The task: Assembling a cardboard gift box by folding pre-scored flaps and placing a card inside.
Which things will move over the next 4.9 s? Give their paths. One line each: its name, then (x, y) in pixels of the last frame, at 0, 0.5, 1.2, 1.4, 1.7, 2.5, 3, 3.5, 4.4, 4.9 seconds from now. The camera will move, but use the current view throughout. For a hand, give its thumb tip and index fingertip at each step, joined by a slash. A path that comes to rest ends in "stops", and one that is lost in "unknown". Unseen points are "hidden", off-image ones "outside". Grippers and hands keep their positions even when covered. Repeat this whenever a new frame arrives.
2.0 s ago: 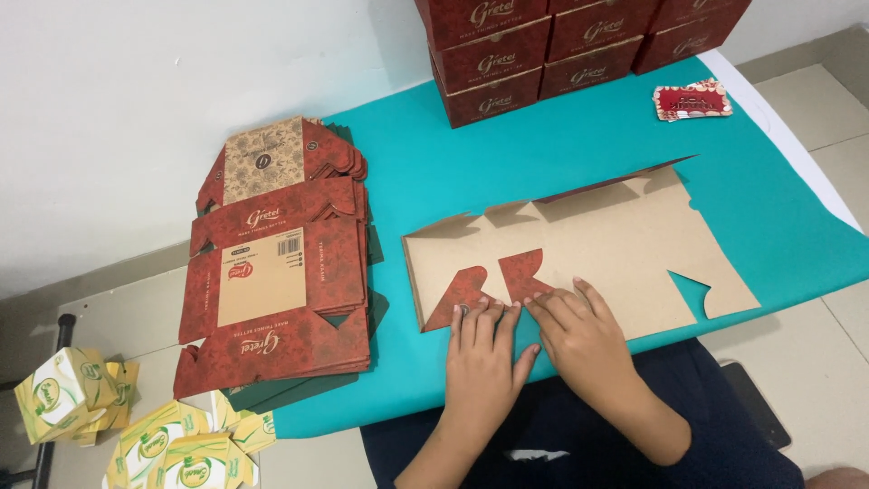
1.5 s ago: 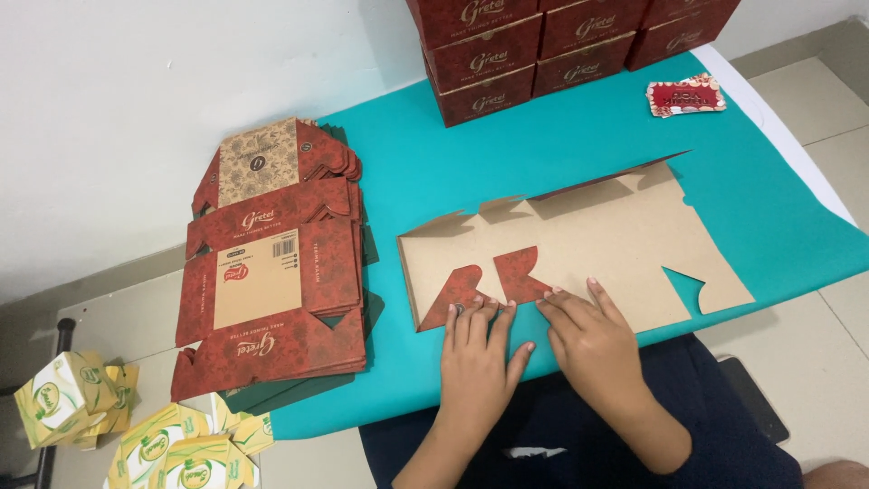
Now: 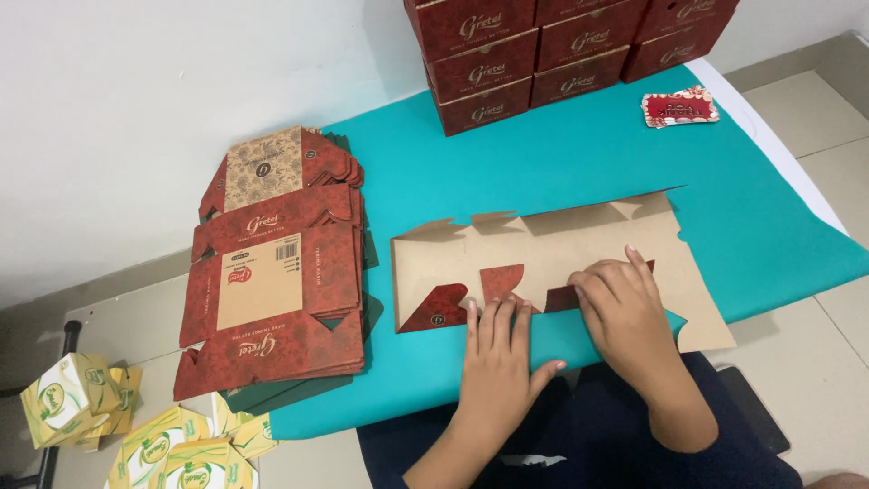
red and kraft cardboard gift box: (550, 265) (547, 262) (546, 262) (547, 262) (548, 261) (531, 261) (525, 262) (526, 266) (525, 253) (506, 232)
left hand: (568, 362)/(527, 304) (574, 374)/(548, 307) (589, 371)/(548, 301) (589, 375)/(547, 302) (585, 376)/(547, 302) (661, 364)/(638, 285) (671, 345)/(644, 276) (666, 368)/(640, 281) (587, 289)/(604, 261) (575, 252)/(575, 242)
right hand: (580, 289)/(573, 286) (556, 323)/(559, 279) (616, 306)/(622, 282) (598, 309)/(608, 283) (582, 326)/(572, 293) (700, 323)/(714, 286) (665, 276)/(667, 271) (652, 295)/(648, 283) (662, 286)/(675, 266) (619, 242)/(630, 235)

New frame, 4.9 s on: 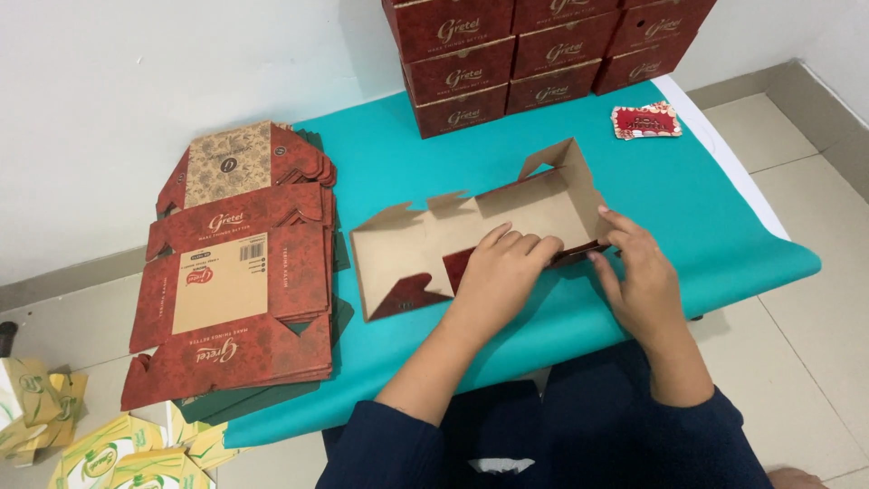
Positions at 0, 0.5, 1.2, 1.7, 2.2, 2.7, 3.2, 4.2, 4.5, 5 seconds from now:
red and kraft cardboard gift box: (482, 238) (490, 237) (490, 236) (487, 232) (490, 235) (497, 228) (498, 226) (509, 219) (509, 225) (485, 229)
left hand: (549, 258)/(549, 249) (536, 270)/(539, 245) (538, 270)/(542, 258) (497, 285)/(484, 256) (467, 283)/(463, 280) (521, 274)/(526, 273) (522, 267)/(527, 265) (538, 277)/(547, 270) (491, 280)/(492, 278) (521, 346)/(498, 279)
right hand: (591, 250)/(602, 243) (601, 244)/(602, 238) (592, 247)/(576, 241) (587, 253)/(575, 243) (576, 258)/(573, 237) (574, 261)/(570, 241) (573, 263)/(568, 245) (640, 243)/(622, 229) (617, 254)/(617, 224) (528, 333)/(529, 301)

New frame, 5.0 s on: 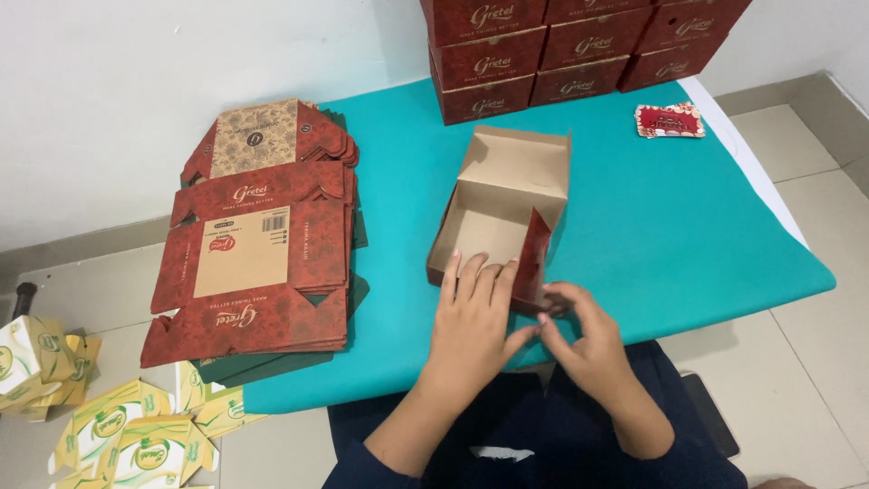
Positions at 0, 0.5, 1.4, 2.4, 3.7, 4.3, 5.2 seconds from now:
left hand: (533, 331)/(515, 263) (461, 280)/(473, 253) (466, 280)/(483, 255) (481, 283)/(495, 253) (480, 281)/(488, 262) (467, 267)/(459, 266) (472, 270)/(457, 265)
right hand: (540, 320)/(543, 288) (517, 262)/(515, 243) (523, 255)/(533, 252) (525, 253)/(536, 254) (516, 261)/(505, 256) stops

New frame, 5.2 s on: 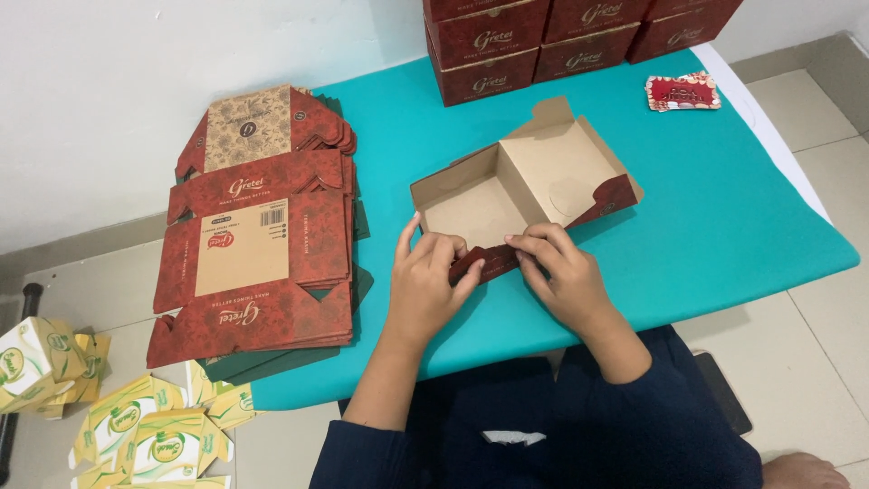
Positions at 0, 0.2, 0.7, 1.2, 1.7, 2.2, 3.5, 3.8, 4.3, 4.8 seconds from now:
red and kraft cardboard gift box: (519, 190) (521, 190) (518, 187) (513, 188) (510, 188) (487, 231) (489, 220) (484, 211) stops
left hand: (479, 261)/(463, 255) (477, 257)/(465, 262) (478, 256)/(467, 261) (489, 265)/(486, 257) (501, 275)/(493, 265) (430, 213)/(423, 200) (442, 220)/(440, 196) (429, 221)/(433, 207) (425, 215)/(430, 203) (432, 218)/(432, 201)
right hand: (523, 251)/(509, 239) (519, 251)/(507, 241) (525, 250)/(509, 239) (530, 251)/(514, 243) (516, 256)/(507, 249) (555, 249)/(546, 236) (564, 249)/(557, 202) (684, 124)/(688, 99) (693, 103)/(688, 102) (686, 104)/(690, 83)

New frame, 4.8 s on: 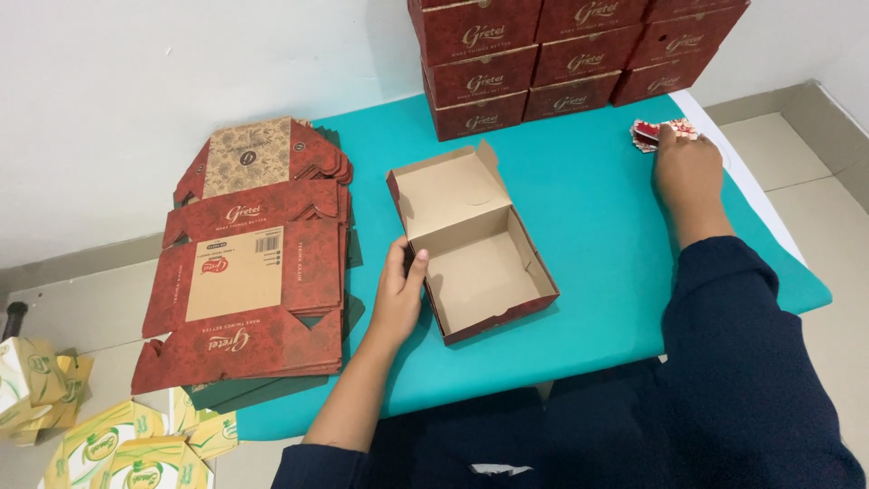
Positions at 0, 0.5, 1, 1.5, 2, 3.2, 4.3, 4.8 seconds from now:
red and kraft cardboard gift box: (470, 240) (467, 239) (464, 242) (453, 244) (460, 239) (476, 259) (477, 262) (479, 267)
red thank-you card: (661, 132) (659, 134) (587, 138) (461, 291) stops
left hand: (422, 253)/(423, 236) (420, 252)/(420, 235) (419, 253)/(420, 241) (412, 252)/(413, 235) (407, 246)/(407, 220) (430, 278)/(412, 223) (415, 268)/(406, 224) (434, 276)/(414, 229)
right hand: (666, 147)/(669, 128) (680, 159)/(674, 159) (617, 136)/(606, 122) (477, 274)/(474, 272) (541, 132)/(530, 140) (543, 228)/(527, 191) (541, 236)/(529, 194) (547, 234)/(531, 196)

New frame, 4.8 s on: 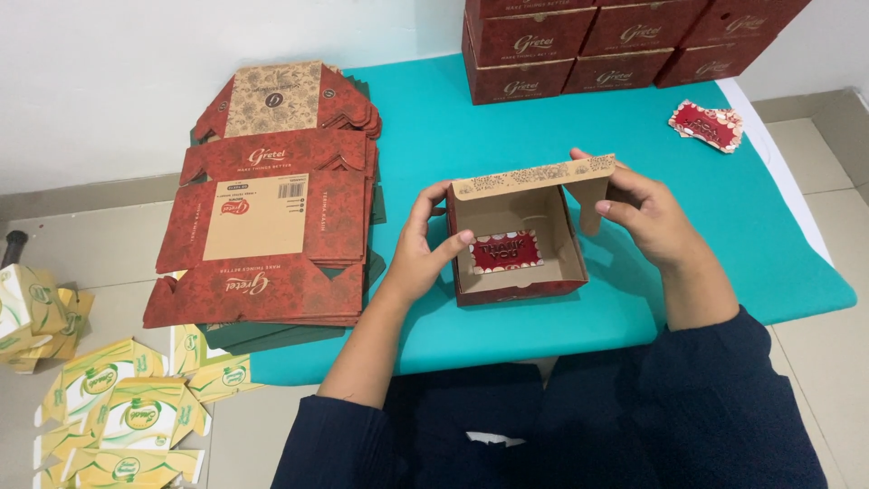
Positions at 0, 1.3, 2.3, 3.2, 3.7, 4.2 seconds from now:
left hand: (476, 235)/(457, 186) (454, 284)/(470, 205) (474, 279)/(459, 266) (460, 266)/(457, 260) (461, 266)/(460, 261) (458, 270)/(464, 264)
right hand: (594, 205)/(582, 164) (596, 274)/(571, 216) (582, 266)/(584, 260) (577, 263)/(578, 258) (576, 262)/(574, 255) (573, 269)/(571, 260)

